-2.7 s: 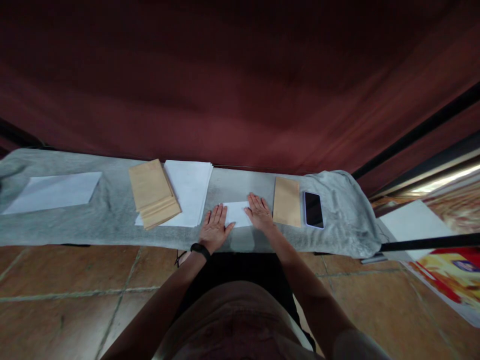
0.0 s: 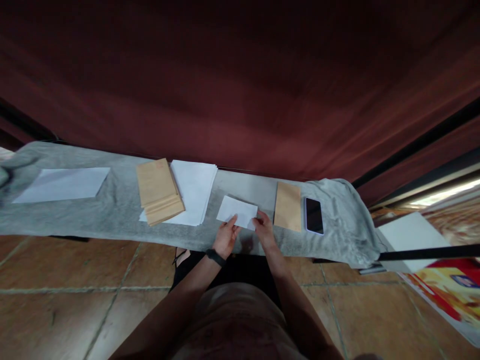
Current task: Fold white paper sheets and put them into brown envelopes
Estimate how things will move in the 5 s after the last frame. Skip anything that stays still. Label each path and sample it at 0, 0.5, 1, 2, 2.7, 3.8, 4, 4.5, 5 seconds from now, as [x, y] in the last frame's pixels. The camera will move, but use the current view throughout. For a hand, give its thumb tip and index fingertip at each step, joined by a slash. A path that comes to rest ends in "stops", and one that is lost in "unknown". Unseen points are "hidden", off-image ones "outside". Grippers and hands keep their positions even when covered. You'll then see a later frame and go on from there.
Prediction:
folded white paper sheet: [238, 213] [242, 217] stops
left hand: [234, 215]/[237, 214] [225, 224]/[229, 213] [240, 223]/[243, 210] [235, 224]/[232, 210] [230, 226]/[226, 212] [234, 223]/[239, 223] [231, 209]/[232, 206] [227, 215]/[230, 204] [237, 227]/[239, 212]
right hand: [255, 219]/[256, 211] [259, 223]/[260, 213] [240, 219]/[240, 209] [249, 225]/[254, 213] [246, 234]/[254, 219] [255, 228]/[253, 219] [259, 217]/[254, 218] [258, 217]/[259, 210] [239, 225]/[241, 213]

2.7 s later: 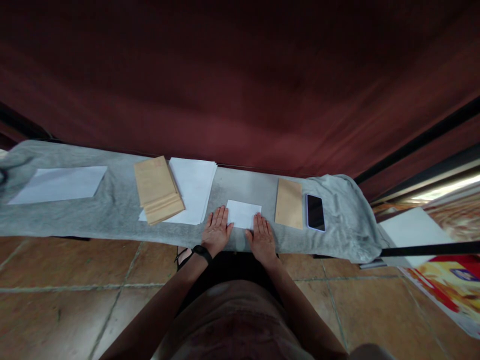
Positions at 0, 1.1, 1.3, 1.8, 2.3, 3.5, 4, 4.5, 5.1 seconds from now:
brown paper envelope: [155, 180] [155, 180] [155, 180] [155, 180] [155, 180] [154, 180] [154, 181] [172, 190] [197, 204]
left hand: [231, 224]/[227, 210] [235, 221]/[240, 221] [232, 207]/[233, 204] [228, 213]/[231, 202] [238, 225]/[240, 209] [149, 196]/[143, 198] [153, 200]/[146, 203] unknown
right hand: [247, 232]/[255, 217] [256, 226]/[254, 216] [260, 214]/[255, 216] [259, 215]/[260, 207] [240, 223]/[241, 211] [248, 224]/[255, 211] stops

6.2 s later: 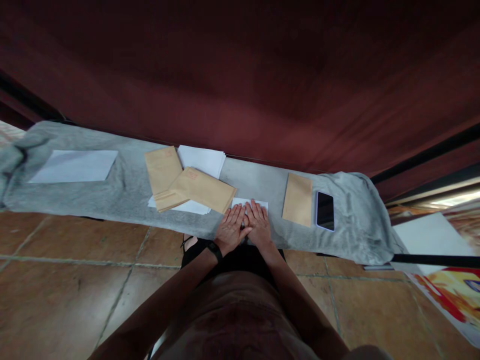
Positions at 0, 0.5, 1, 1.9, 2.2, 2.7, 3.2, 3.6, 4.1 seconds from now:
left hand: [251, 228]/[245, 209] [249, 227]/[242, 207] [244, 220]/[241, 205] [249, 218]/[245, 202] [247, 221]/[245, 205] [241, 221]/[243, 206] [244, 224]/[240, 207] [226, 218]/[226, 203] [232, 220]/[232, 221]
right hand: [246, 218]/[246, 205] [251, 216]/[255, 203] [260, 217]/[265, 205] [260, 218]/[264, 205] [263, 219]/[266, 206] [243, 220]/[244, 207] [253, 219]/[258, 206] [257, 219]/[262, 206] unknown

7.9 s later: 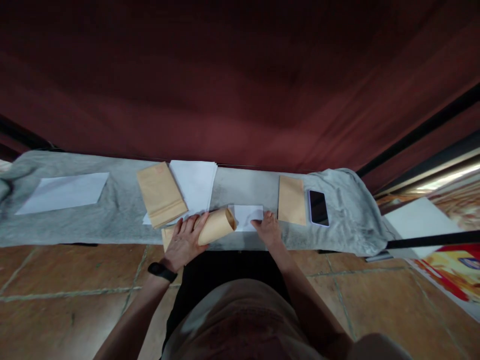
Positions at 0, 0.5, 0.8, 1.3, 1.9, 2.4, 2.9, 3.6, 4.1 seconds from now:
folded white paper sheet: [247, 217] [246, 215] [253, 207] [248, 219] [247, 221] [249, 222] [251, 220] hidden hidden
brown paper envelope: [199, 230] [199, 229] [200, 229] [200, 230] [208, 228] [219, 228] [221, 228] [236, 203] [242, 202]
left hand: [204, 241]/[206, 214] [206, 242]/[206, 215] [207, 244]/[206, 215] [209, 245]/[208, 215] [215, 243]/[214, 213] [224, 243]/[227, 214] [224, 243]/[229, 214] [241, 227]/[239, 225] [240, 222]/[238, 219]
right hand: [253, 221]/[262, 215] [260, 219]/[260, 217] [268, 212]/[267, 214] [264, 219]/[265, 225] [258, 221]/[258, 228] [244, 227]/[241, 231] [248, 227]/[248, 220] [252, 219]/[249, 216] [258, 221]/[256, 218]

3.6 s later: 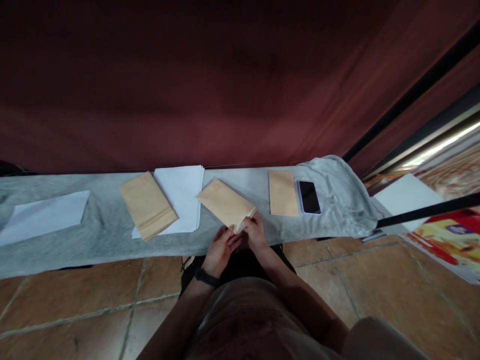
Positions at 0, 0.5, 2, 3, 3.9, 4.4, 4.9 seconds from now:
left hand: [232, 228]/[231, 226] [232, 223]/[230, 220] [240, 210]/[241, 198] [237, 230]/[243, 222] [231, 229]/[239, 222] [225, 233]/[236, 225] [225, 235]/[235, 227]
right hand: [243, 218]/[241, 215] [250, 219]/[248, 216] [246, 220]/[239, 220] [236, 213]/[229, 207] [231, 203]/[228, 191] [239, 222]/[232, 211] [236, 202]/[232, 191]

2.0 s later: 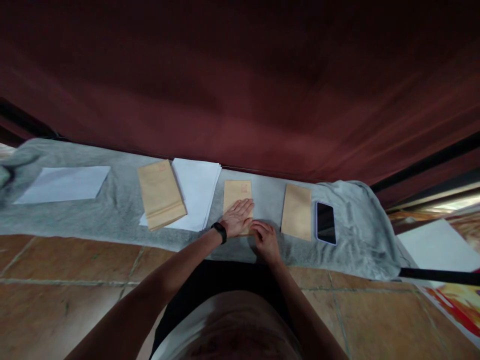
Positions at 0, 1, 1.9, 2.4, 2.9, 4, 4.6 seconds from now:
left hand: [251, 220]/[254, 206] [244, 240]/[251, 233] [238, 237]/[247, 232] [231, 241]/[244, 235] [231, 242]/[243, 237] [232, 241]/[244, 235] [244, 227]/[249, 218]
right hand: [256, 232]/[248, 230] [246, 221]/[240, 214] [242, 209]/[242, 196] [247, 232]/[243, 219] [248, 209]/[246, 197] [246, 226]/[243, 213] [246, 249]/[242, 235]

